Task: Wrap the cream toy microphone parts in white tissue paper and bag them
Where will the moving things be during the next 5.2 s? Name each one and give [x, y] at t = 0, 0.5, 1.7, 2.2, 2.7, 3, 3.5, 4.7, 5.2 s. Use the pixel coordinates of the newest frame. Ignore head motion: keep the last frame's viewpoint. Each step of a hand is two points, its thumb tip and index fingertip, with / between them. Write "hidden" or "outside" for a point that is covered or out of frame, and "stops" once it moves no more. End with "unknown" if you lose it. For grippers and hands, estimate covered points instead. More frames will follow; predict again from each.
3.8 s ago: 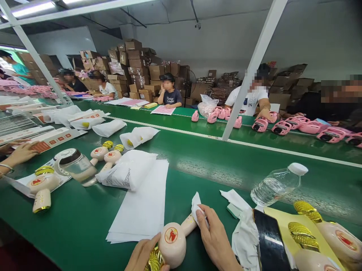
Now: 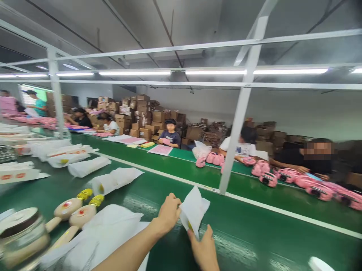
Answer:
white tissue paper sleeve: [193, 212] [140, 202] stops
white plastic bag with printed text: [96, 241] [106, 237] [102, 242] [107, 240] stops
left hand: [186, 209]/[185, 209] [93, 239]/[107, 227] [94, 229]/[102, 231] [101, 224]/[105, 230] [102, 227]/[106, 231] [99, 225]/[107, 228] [100, 222]/[107, 225] [102, 224]/[109, 223] [102, 215]/[107, 218]

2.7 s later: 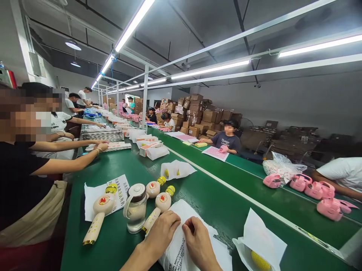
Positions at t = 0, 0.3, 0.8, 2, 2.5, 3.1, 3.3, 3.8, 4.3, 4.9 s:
white plastic bag with printed text: [182, 237] [182, 240] [183, 238] [182, 240] [182, 239] [179, 237] [177, 240] [178, 236] [174, 238] [178, 233]
left hand: [178, 222]/[181, 228] [177, 219]/[182, 225] [178, 217]/[182, 222] [179, 220]/[184, 221] [177, 209]/[180, 213] [171, 202]/[174, 203] [172, 213]/[174, 202] [163, 212]/[168, 213] [163, 226]/[168, 225] [167, 244]/[171, 250]
right hand: [186, 224]/[185, 230] [187, 221]/[186, 228] [184, 224]/[186, 227] [190, 227]/[187, 230] [189, 230]/[187, 234] [187, 235]/[184, 240] [183, 230]/[186, 217] [190, 225]/[187, 231] [179, 219]/[176, 213] [189, 219]/[184, 218]

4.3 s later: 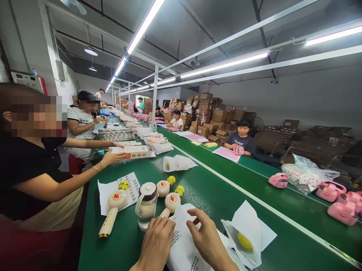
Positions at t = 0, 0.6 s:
left hand: [172, 227]/[178, 226] [178, 246]/[181, 253]
right hand: [189, 221]/[186, 215] [199, 222]/[194, 221]

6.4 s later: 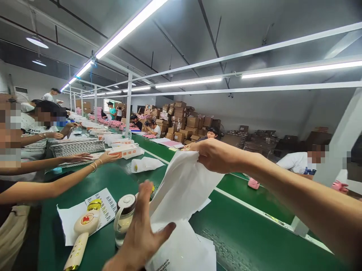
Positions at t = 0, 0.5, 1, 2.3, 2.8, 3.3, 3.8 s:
white plastic bag with printed text: [175, 248] [173, 259] [173, 259] [192, 260] [187, 236] [205, 269] [189, 269]
stack of white tissue sleeves: [184, 187] hidden outside outside outside outside outside
right hand: [198, 160]/[194, 165] [265, 258]/[271, 261] [226, 265]/[228, 262] outside [197, 248]/[202, 247] [203, 226]/[195, 228] [198, 247]/[187, 250]

